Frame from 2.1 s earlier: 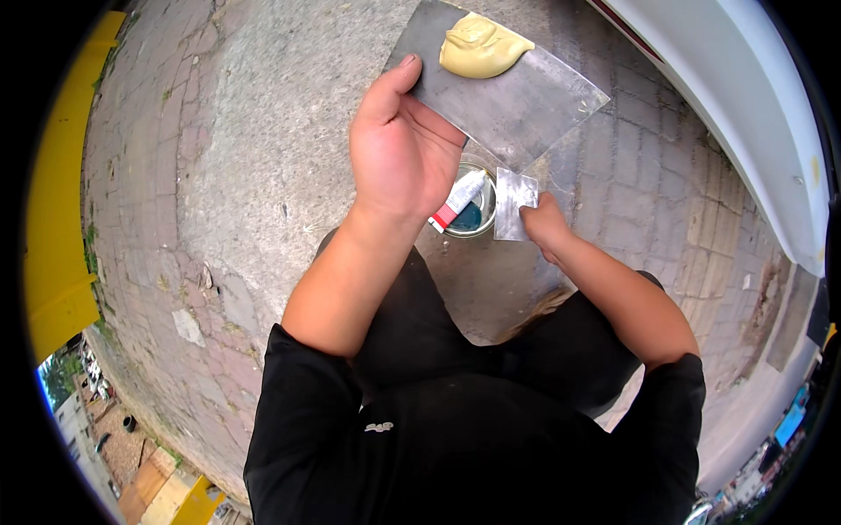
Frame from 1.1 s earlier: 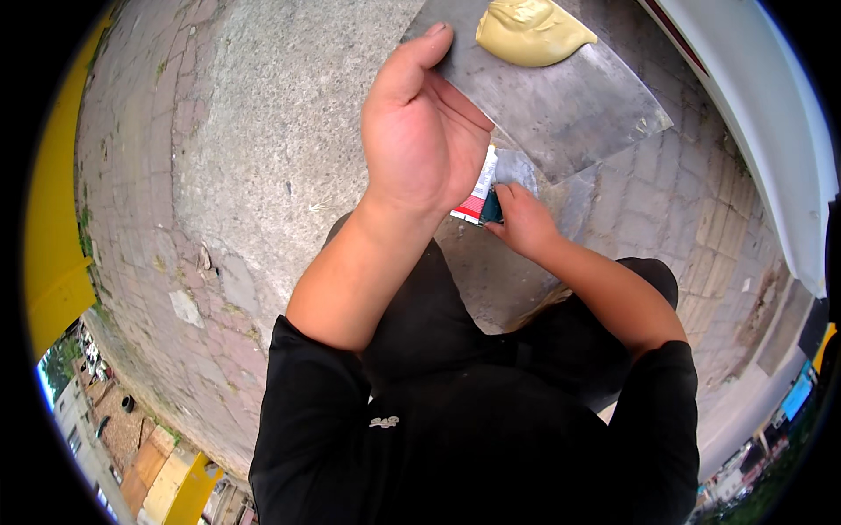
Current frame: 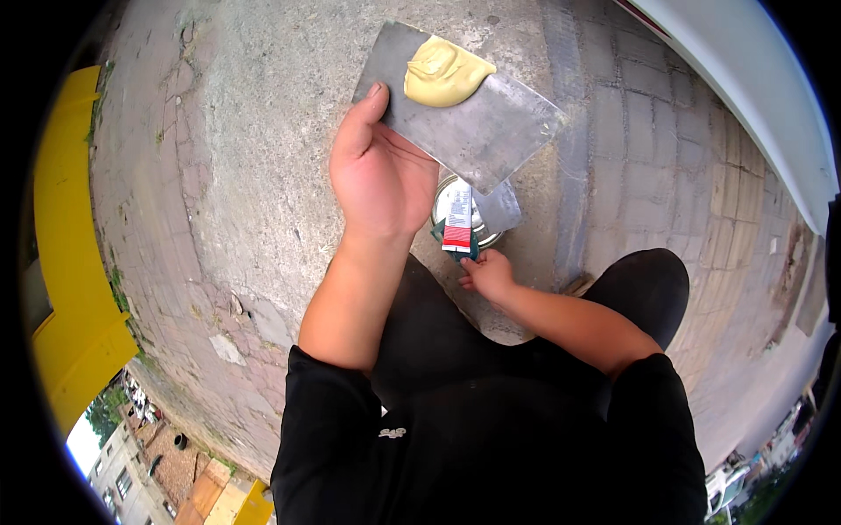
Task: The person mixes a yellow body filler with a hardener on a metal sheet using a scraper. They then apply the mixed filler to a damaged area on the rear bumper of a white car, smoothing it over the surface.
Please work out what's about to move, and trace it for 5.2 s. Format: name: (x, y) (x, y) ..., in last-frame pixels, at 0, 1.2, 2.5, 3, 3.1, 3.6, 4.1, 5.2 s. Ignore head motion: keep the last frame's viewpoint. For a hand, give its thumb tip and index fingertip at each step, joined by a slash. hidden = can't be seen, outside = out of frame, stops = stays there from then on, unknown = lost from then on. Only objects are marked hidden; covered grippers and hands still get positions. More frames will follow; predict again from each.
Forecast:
green plastic spreader: (459, 249) (725, 523) hidden hidden hidden hidden hidden hidden
right hand: (464, 259)/(470, 264) outside/(721, 512) unknown

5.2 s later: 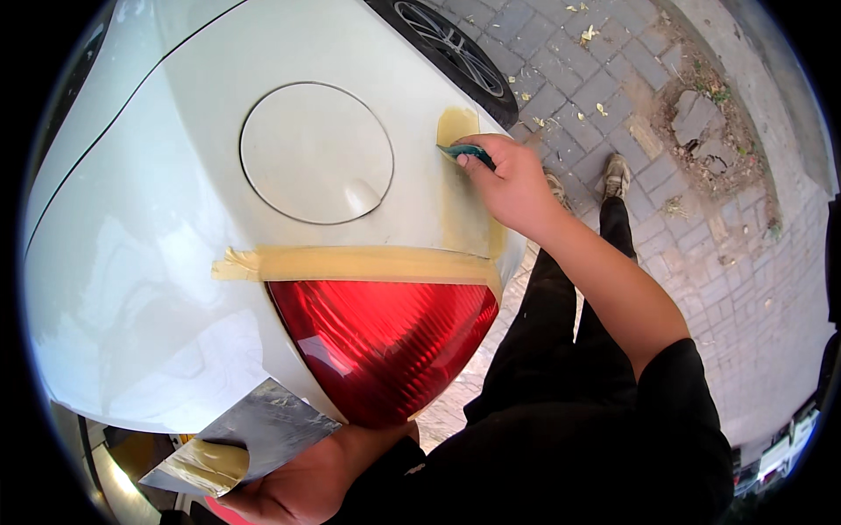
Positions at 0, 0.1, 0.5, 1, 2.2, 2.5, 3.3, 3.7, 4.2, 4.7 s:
green plastic spreader: (468, 154) (469, 174) (492, 164) (460, 155) (476, 223) (482, 248) (486, 145) (497, 250) (526, 242) (369, 391)
right hand: (466, 159)/(464, 149) (468, 183)/(464, 169) (486, 174)/(479, 158) (457, 162)/(451, 153) (480, 230)/(471, 215) (487, 249)/(479, 233) (484, 151)/(478, 142) (499, 257)/(493, 243) (519, 262)/(508, 209) (384, 397)/(353, 396)

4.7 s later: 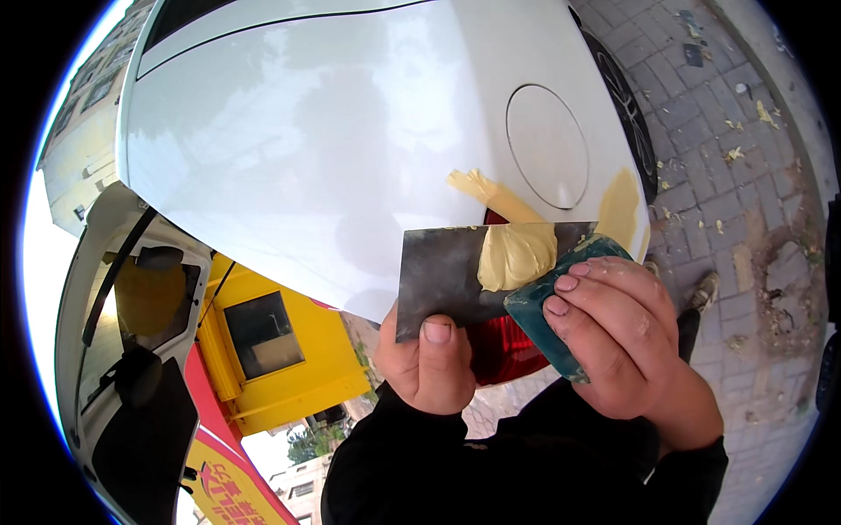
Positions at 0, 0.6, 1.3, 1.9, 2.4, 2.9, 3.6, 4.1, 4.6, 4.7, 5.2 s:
metal mixing sheet with yellow filler: (489, 272) (426, 268) (378, 285) (371, 299) (373, 309) (371, 316) (379, 303) (381, 305) (382, 311) stops
green plastic spreader: (565, 304) (590, 310) (641, 200) (652, 202) (624, 230) (631, 200) (646, 168) (642, 166) (652, 169) (648, 164) (620, 237)
left hand: (438, 321)/(423, 246) (367, 345)/(339, 287) (335, 355)/(284, 317) (343, 355)/(295, 324) (336, 353)/(290, 323) (329, 360)/(286, 329) (320, 365)/(281, 333) (316, 374)/(277, 342) (314, 376)/(279, 344) (315, 377)/(279, 345) (308, 376)/(274, 343)
right hand: (562, 318)/(564, 298) (606, 319)/(604, 292) (635, 203)/(635, 192) (648, 205)/(646, 194) (626, 227)/(623, 213) (630, 202)/(629, 190) (641, 176)/(640, 169) (639, 172)/(638, 165) (646, 174)/(643, 168) (645, 169)/(644, 164) (618, 242)/(617, 230)

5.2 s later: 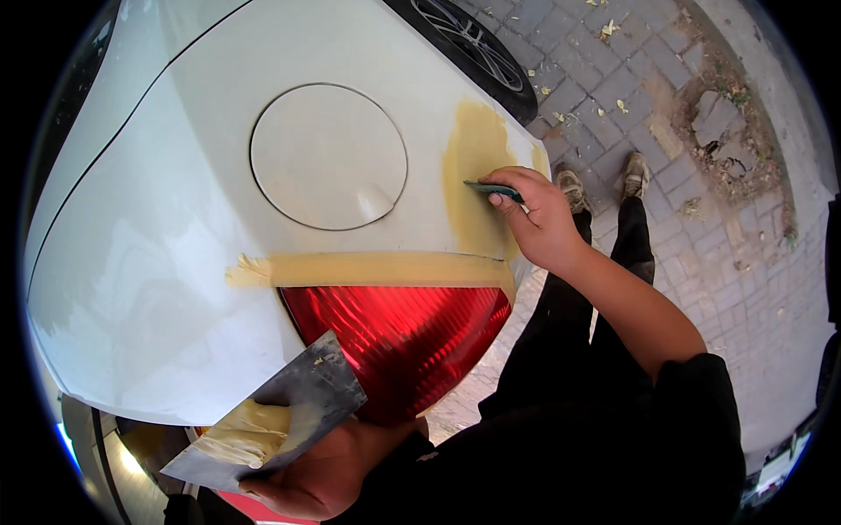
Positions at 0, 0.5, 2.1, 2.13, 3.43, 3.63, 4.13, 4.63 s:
metal mixing sheet with yellow filler: (272, 416) (261, 405) (245, 415) (245, 415) (259, 417) (258, 414) (259, 425) (261, 422)
green plastic spreader: (495, 190) (530, 185) (502, 265) (502, 267) (529, 107) (506, 92) (502, 210) (531, 144)
left hand: (251, 500)/(216, 485) (251, 501)/(213, 484) (252, 488)/(214, 464) (252, 489)/(215, 466) (284, 517)/(231, 493) (291, 518)/(232, 493) (296, 520)/(222, 489) outside/(224, 492)
right hand: (495, 197)/(489, 183) (527, 194)/(520, 178) (508, 274)/(505, 254) (509, 276)/(507, 256) (521, 113)/(515, 105) (501, 101)/(497, 93) (501, 219)/(494, 203) (523, 143)/(514, 133)

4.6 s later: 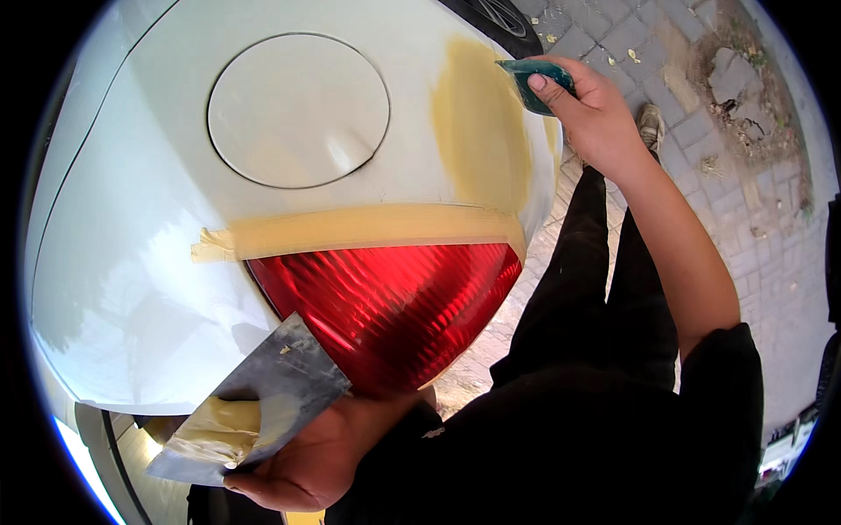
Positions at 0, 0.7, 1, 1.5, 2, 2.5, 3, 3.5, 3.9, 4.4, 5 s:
metal mixing sheet with yellow filler: (251, 404) (273, 414) (266, 402) (253, 396) (261, 401) (251, 404) (247, 392) (239, 384) (242, 382) (232, 375) (221, 369)
green plastic spreader: (539, 83) (472, 151) (477, 195) (491, 41) (495, 202) (505, 48) (516, 181) (552, 77) (519, 88) (544, 183) (536, 190)
left hand: (313, 513)/(220, 481) (345, 510)/(229, 481) (358, 505)/(231, 482) (381, 497)/(234, 484) (398, 487)/(230, 484) (417, 474)/(225, 486) (418, 462)/(196, 464) (408, 503)/(177, 455) (382, 519)/(172, 445) (245, 488)/(207, 466) (218, 461)/(184, 436)
right hand: (530, 81)/(520, 71) (475, 158)/(466, 142) (489, 200)/(477, 182) (491, 47)/(489, 46) (505, 210)/(494, 192) (505, 55)/(500, 47) (519, 189)/(511, 173) (544, 82)/(537, 73) (515, 98)/(508, 92) (545, 187)/(536, 174) (538, 194)/(532, 184)

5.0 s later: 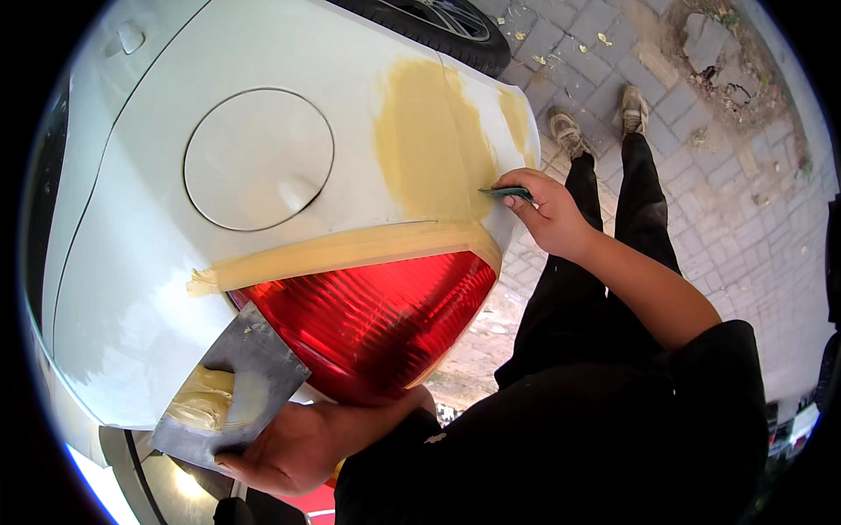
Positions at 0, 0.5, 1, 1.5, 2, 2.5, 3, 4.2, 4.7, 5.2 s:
metal mixing sheet with yellow filler: (230, 388) (242, 382) (256, 379) (263, 387) (232, 409) (233, 411) (234, 421) (236, 422) (230, 409) (232, 407)
green plastic spreader: (506, 193) (371, 264) (290, 383) (346, 353) (513, 113) (513, 178) (475, 89) (483, 122) (476, 76) (512, 179)
left hand: (231, 466)/(202, 446) (246, 458)/(212, 394) (259, 442)/(222, 391) (254, 468)/(220, 428) (240, 478)/(207, 458) (238, 479)/(201, 459) (239, 480)/(203, 461) (244, 485)/(207, 466) (235, 479)/(198, 456) (235, 478)/(199, 458)
right hand: (508, 197)/(501, 188) (393, 276)/(348, 250) (313, 390)/(274, 389) (382, 375)/(341, 380) (514, 115)/(510, 104) (515, 179)/(507, 165) (477, 96)/(473, 86) (484, 129)/(479, 120) (479, 83)/(476, 77) (513, 176)/(504, 166)

